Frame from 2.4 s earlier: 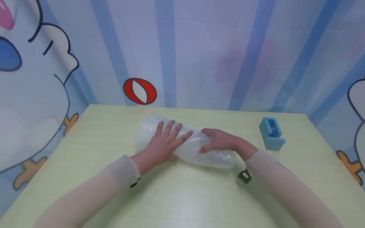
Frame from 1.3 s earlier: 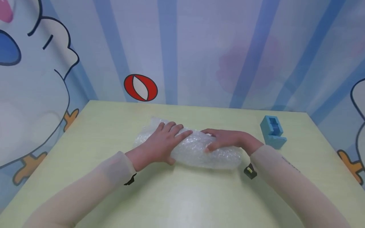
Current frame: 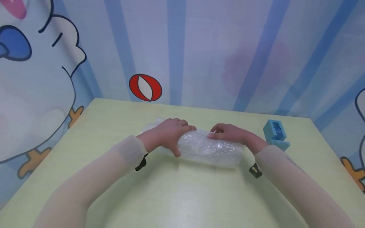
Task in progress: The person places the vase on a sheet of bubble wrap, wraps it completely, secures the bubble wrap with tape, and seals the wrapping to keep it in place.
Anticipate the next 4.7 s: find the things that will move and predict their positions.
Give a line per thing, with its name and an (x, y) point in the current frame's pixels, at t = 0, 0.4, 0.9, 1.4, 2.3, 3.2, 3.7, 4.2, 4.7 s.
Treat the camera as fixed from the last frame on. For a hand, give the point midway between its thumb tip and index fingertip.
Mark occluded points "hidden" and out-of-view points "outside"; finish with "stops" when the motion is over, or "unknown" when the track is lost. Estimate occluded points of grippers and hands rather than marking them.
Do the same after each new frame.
bubble-wrapped vase: (193, 145) (194, 144) (195, 145) (194, 142) (190, 140) (189, 137) stops
right hand: (207, 132) (202, 144) (204, 145) (202, 141) (202, 138) (204, 132) stops

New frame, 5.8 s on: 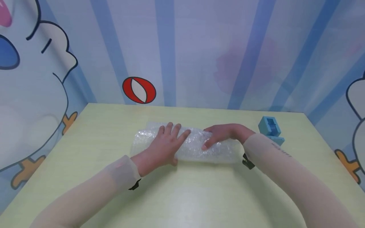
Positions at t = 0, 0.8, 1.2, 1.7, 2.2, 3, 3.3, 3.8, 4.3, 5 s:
bubble-wrapped vase: (186, 144) (189, 157) (189, 156) (190, 152) (191, 152) (191, 148) (189, 146) (188, 143) stops
left hand: (184, 145) (184, 153) (185, 151) (186, 148) (187, 147) (185, 142) (185, 141) (187, 144) (183, 145) (183, 141)
right hand: (198, 141) (201, 147) (202, 143) (201, 155) (203, 156) (204, 148) (204, 146) (205, 145) (204, 142) (203, 138)

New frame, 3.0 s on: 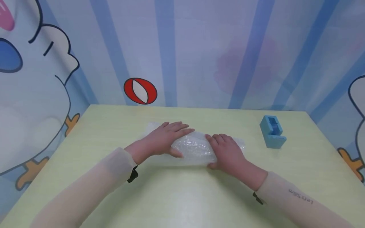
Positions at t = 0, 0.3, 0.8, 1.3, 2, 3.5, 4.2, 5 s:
bubble-wrapped vase: (192, 148) (191, 146) (189, 143) (188, 141) (189, 141) (190, 144) stops
left hand: (187, 142) (186, 141) (189, 144) (185, 145) (185, 141) (185, 141) (183, 139) (179, 138)
right hand: (206, 148) (205, 146) (206, 145) (206, 142) (205, 138) (205, 137) (200, 145) (211, 137)

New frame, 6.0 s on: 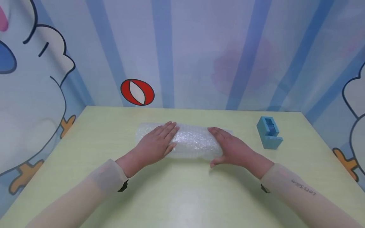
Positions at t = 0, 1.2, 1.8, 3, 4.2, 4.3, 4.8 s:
left hand: (177, 137) (175, 139) (175, 138) (177, 138) (180, 141) (180, 141) (185, 146)
right hand: (208, 144) (208, 132) (213, 135) (210, 134) (203, 123) (202, 121) (198, 120)

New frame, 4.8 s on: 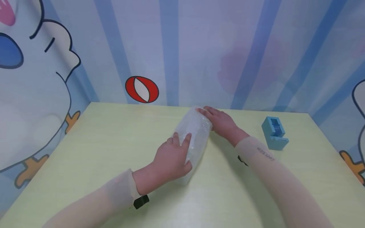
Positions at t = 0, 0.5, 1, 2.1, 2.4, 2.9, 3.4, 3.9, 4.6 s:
bubble-wrapped vase: (189, 141) (195, 145) (196, 148) (197, 146) (197, 147) (197, 147) (197, 146) (197, 146) hidden
left hand: (189, 145) (204, 153) (198, 141) unknown
right hand: (202, 119) (201, 115) (199, 116) (206, 114) (204, 112) (199, 113) (216, 108) (244, 119) (277, 139)

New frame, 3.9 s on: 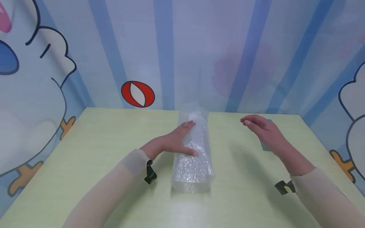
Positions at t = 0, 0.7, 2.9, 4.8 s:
piece of clear tape: hidden hidden (274, 145) (268, 150)
right hand: (238, 120) (271, 140) (265, 144) (259, 147)

